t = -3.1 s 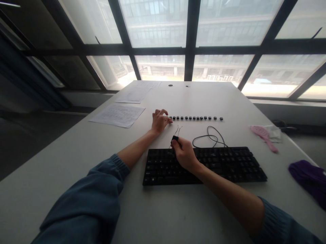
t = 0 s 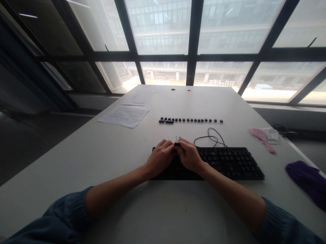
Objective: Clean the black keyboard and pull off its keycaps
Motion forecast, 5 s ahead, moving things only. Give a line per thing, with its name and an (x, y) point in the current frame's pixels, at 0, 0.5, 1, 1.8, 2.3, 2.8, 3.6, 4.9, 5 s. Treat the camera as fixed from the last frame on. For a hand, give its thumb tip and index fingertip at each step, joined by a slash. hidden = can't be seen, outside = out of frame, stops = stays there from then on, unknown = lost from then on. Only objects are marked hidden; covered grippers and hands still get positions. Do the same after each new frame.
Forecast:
black wire keycap puller: (177, 145) (181, 139) (183, 137) (183, 137) (183, 137) (183, 136) (182, 137) (183, 140) (182, 141)
black keycap: (175, 152) (176, 149) (172, 134) (176, 125) (174, 123) stops
left hand: (176, 151)/(177, 152) (176, 152)/(176, 146) (173, 136)/(173, 135) (177, 124)/(177, 124) (174, 124)/(176, 122) (175, 124)/(175, 123) (174, 125)/(174, 123) (175, 144)/(180, 144) (176, 149)/(181, 150)
right hand: (176, 146)/(179, 153) (179, 141)/(180, 148) (180, 138)/(180, 144) (180, 138)/(179, 145) (180, 138)/(179, 144) (180, 138)/(179, 145) (180, 138)/(179, 144) (181, 142)/(184, 149) (181, 143)/(185, 150)

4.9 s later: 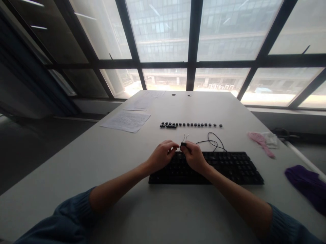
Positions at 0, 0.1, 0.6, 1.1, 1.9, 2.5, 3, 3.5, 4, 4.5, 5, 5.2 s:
black wire keycap puller: (183, 144) (183, 145) (180, 149) (181, 150) (177, 152) (183, 147) (185, 144) (187, 142) (186, 143) (186, 143) (187, 139) (190, 136)
black keycap: hidden hidden hidden hidden hidden (180, 152) (181, 151) (176, 146) (178, 126) (178, 126) stops
left hand: (176, 148)/(180, 148) (177, 154)/(181, 155) (175, 156)/(180, 158) (179, 159)/(182, 159) (177, 157)/(178, 161) (180, 156)/(181, 157) (180, 158)/(183, 155) (176, 149)/(177, 146) (178, 128)/(179, 126) (178, 128)/(179, 125) (174, 127)/(177, 126) (178, 140)/(184, 140)
right hand: (182, 146)/(184, 153) (181, 147)/(185, 154) (179, 151)/(184, 156) (180, 151)/(182, 158) (177, 154)/(178, 160) (181, 149)/(184, 156) (183, 146)/(184, 153) (184, 143)/(184, 151) (184, 144)/(184, 151) (183, 145)/(183, 151) (184, 140)/(184, 146) (187, 137)/(185, 143)

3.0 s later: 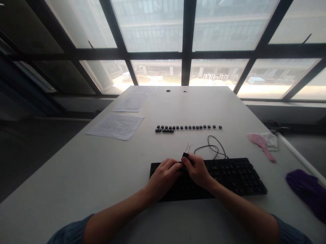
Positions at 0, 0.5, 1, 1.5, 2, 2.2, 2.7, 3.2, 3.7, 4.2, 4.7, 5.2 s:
black wire keycap puller: (185, 155) (187, 153) (186, 154) (186, 154) (187, 149) (190, 146) (186, 152) (183, 158) (184, 159) (187, 156) (187, 154) (193, 147)
black keycap: (181, 165) (175, 160) (176, 131) stops
black keycap: hidden hidden hidden hidden hidden hidden hidden hidden hidden hidden (185, 161) (189, 168)
left hand: (180, 172)/(184, 168) (175, 161)/(176, 159) (176, 132)/(176, 130) (176, 132)/(177, 129) (172, 134)/(175, 132) (177, 150)/(183, 150) (178, 157)/(185, 158) (180, 165)/(183, 164) (183, 163)/(183, 166) (185, 164)/(185, 164) (184, 161)/(185, 161) (189, 170)/(189, 166)
right hand: (183, 158)/(184, 166) (185, 155)/(184, 162) (184, 156)/(184, 164) (183, 157)/(184, 164) (184, 150)/(184, 157) (187, 148)/(185, 154) (184, 154)/(185, 161) (183, 159)/(185, 166) (184, 160)/(185, 167) (186, 157)/(188, 164) (186, 156)/(187, 163) (191, 148)/(191, 155)

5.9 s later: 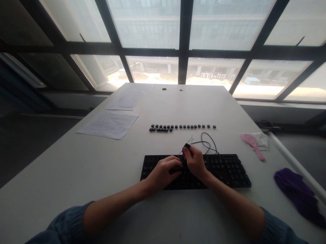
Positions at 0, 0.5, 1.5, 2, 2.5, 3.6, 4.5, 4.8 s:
black wire keycap puller: (186, 146) (187, 146) (187, 146) (187, 147) (187, 147) (186, 152) (183, 154) (181, 156)
black keycap: (181, 169) (173, 148) (174, 130) stops
left hand: (180, 172)/(183, 169) (173, 150)/(175, 147) (175, 131)/(175, 131) (175, 131)/(175, 131) (174, 130)/(175, 129) (178, 158)/(183, 160) (174, 160)/(180, 162) (174, 160)/(179, 163)
right hand: (184, 148)/(184, 155) (184, 148)/(184, 155) (184, 148)/(183, 155) (184, 148)/(183, 155) (183, 149)/(183, 155) (184, 153)/(185, 160) (181, 156)/(183, 163) (181, 157)/(182, 164)

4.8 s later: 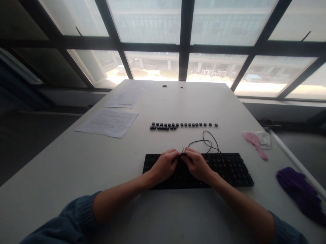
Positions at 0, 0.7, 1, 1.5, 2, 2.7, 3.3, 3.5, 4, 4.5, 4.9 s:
black wire keycap puller: (183, 155) (184, 158) (187, 155) (190, 149) (190, 147) (190, 147) (199, 137) (211, 133) (211, 132) (205, 141) (204, 136)
black keycap: hidden hidden (183, 160) (184, 160) (179, 146) (177, 127) stops
left hand: (176, 159)/(181, 162) (182, 161)/(183, 164) (184, 161)/(185, 159) (183, 162)/(187, 158) (179, 148)/(180, 145) (178, 129)/(179, 127) (175, 136)/(177, 134) (172, 160)/(174, 153) (182, 192)/(193, 156) (181, 188)/(196, 157) (183, 191)/(194, 156)
right hand: (182, 156)/(184, 163) (183, 160)/(183, 166) (185, 156)/(184, 162) (188, 151)/(189, 158) (188, 148)/(188, 155) (188, 149)/(188, 156) (197, 138)/(195, 144) (210, 132)/(208, 138) (208, 131)/(208, 138) (202, 142)/(204, 148) (203, 137)/(203, 142)

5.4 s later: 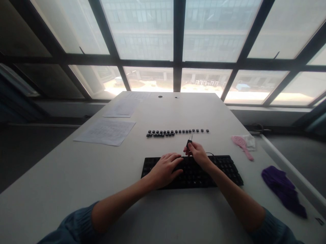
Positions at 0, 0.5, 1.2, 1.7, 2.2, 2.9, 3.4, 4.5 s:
black wire keycap puller: (190, 143) (185, 153) (182, 158) (183, 158) (185, 156) (190, 151) stops
black keycap: hidden hidden hidden hidden (183, 162) (185, 162) (179, 147) (177, 133)
left hand: (182, 171)/(186, 160) (173, 162)/(179, 162) (180, 168)/(181, 163) (181, 165)/(181, 165) (183, 162)/(183, 163) (184, 163)/(187, 160) (179, 149)/(181, 147) (177, 134)/(178, 131)
right hand: (188, 142)/(186, 151) (183, 155)/(185, 161) (182, 160)/(185, 166) (183, 159)/(184, 165) (184, 157)/(186, 164) (188, 151)/(188, 158) stops

